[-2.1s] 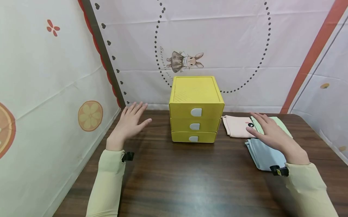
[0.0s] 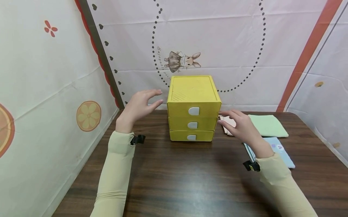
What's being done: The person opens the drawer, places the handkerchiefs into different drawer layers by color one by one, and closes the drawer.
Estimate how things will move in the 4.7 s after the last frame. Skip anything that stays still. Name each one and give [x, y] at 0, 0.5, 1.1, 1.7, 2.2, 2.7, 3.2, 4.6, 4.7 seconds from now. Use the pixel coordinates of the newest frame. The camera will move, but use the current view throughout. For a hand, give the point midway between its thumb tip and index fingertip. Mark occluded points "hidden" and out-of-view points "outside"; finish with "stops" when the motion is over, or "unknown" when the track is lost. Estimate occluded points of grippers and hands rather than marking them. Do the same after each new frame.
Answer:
right hand: [218, 119] [217, 118] [209, 119] [202, 118] [198, 116] stops

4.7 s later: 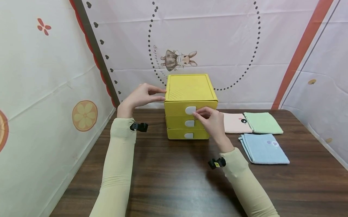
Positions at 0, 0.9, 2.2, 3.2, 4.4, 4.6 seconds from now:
yellow plastic drawer with white handle: [191, 108] [191, 110] [192, 114] [191, 117] [192, 119] [192, 120]
right hand: [192, 113] [193, 117] [194, 122] [194, 127] [194, 133] [194, 134]

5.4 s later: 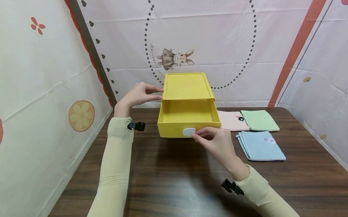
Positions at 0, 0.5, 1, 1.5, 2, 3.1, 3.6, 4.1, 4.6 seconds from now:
right hand: [192, 137] [193, 139] [194, 142] [194, 143] [194, 144] [200, 154] [207, 155] [218, 148] [228, 141]

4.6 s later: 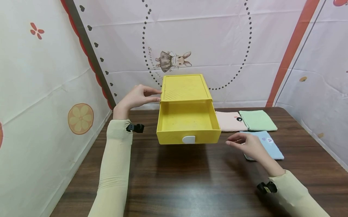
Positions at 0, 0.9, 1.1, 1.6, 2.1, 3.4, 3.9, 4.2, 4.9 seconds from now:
folded light blue handkerchief: [268, 144] [268, 144] [268, 144] [268, 144] [268, 144] [268, 144] [268, 144] [259, 145] [259, 145]
right hand: [226, 141] [242, 135] [245, 135] [253, 134] [260, 133] [270, 138] stops

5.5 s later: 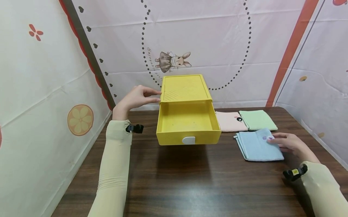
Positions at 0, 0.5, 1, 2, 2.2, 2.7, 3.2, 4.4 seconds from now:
folded light blue handkerchief: [258, 145] [259, 145] [260, 144] [262, 142] [263, 141] hidden hidden [263, 116]

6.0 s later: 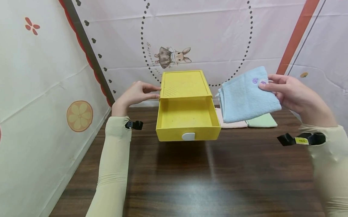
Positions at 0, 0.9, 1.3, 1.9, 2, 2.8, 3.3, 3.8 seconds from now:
folded light blue handkerchief: hidden [229, 96] [222, 97] [211, 100] [209, 101] [193, 104] [189, 106] [190, 111]

